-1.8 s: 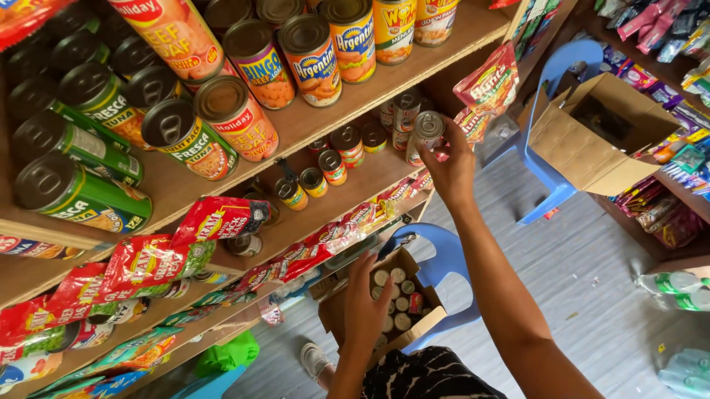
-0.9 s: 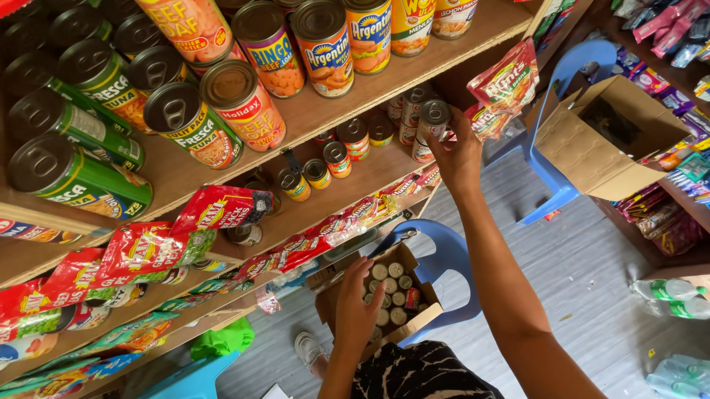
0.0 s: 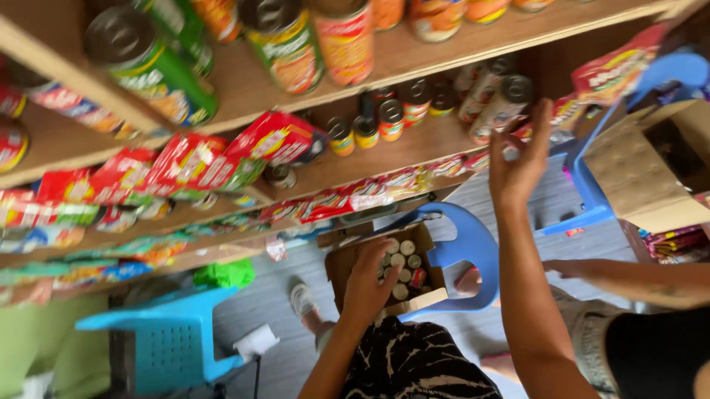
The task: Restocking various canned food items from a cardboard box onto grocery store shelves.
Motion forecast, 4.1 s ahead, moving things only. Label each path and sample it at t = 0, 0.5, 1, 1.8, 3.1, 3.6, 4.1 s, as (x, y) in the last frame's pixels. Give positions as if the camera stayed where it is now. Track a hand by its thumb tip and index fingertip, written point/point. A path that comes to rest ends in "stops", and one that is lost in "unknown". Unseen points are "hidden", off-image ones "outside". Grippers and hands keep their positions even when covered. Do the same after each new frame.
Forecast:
small yellow-orange can: hidden hidden hidden hidden (286, 304) (354, 236) (348, 176)
left hand: (398, 266)/(390, 241) (329, 282)/(318, 263) (305, 303)/(296, 287) (282, 323)/(276, 305) (295, 327)/(267, 296) (329, 306)/(309, 271) (328, 281)/(310, 253)
right hand: (493, 132)/(544, 104) (379, 264)/(377, 257) (337, 304)/(338, 297) (350, 299)/(351, 297) (293, 331)/(301, 277) (349, 256)/(364, 219) (351, 194)/(357, 159)

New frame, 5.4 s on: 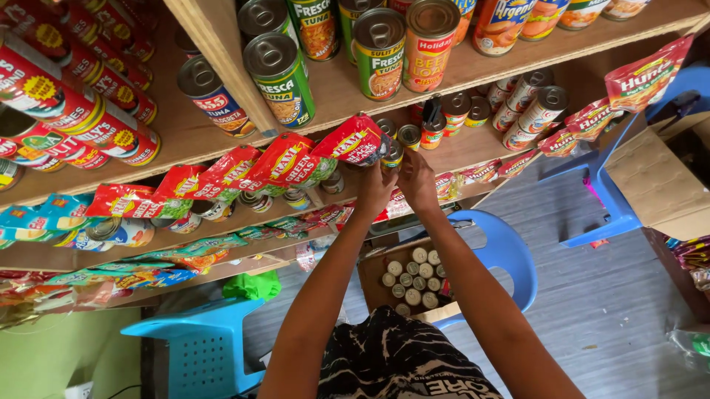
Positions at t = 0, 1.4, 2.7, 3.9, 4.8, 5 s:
small yellow-orange can: (392, 155) hidden (353, 178) stops
small yellow-green can: hidden hidden (346, 268) (354, 183) stops
left hand: (398, 170)/(387, 152) (384, 205)/(382, 173) (365, 297)/(343, 244) (323, 314)/(297, 274) (324, 312)/(305, 276) (326, 311)/(308, 274)
right hand: (394, 171)/(403, 146) (408, 277)/(409, 271) (376, 248)/(374, 229) (355, 195)/(368, 168) stops

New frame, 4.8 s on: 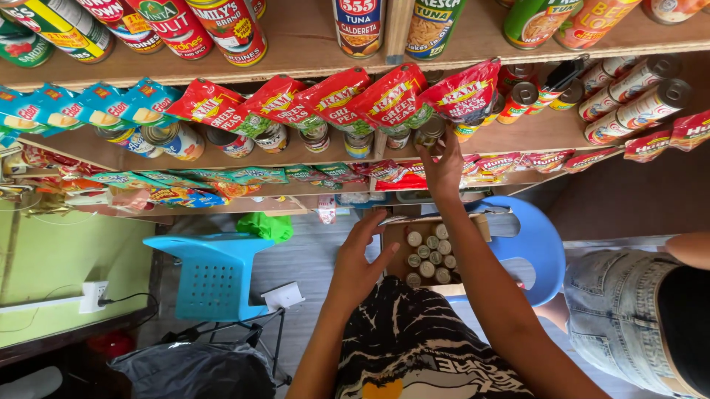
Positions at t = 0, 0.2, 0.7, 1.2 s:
right hand: (418, 147)/(446, 122) (420, 147)/(446, 123) (420, 149)/(448, 120) (448, 237)/(449, 232)

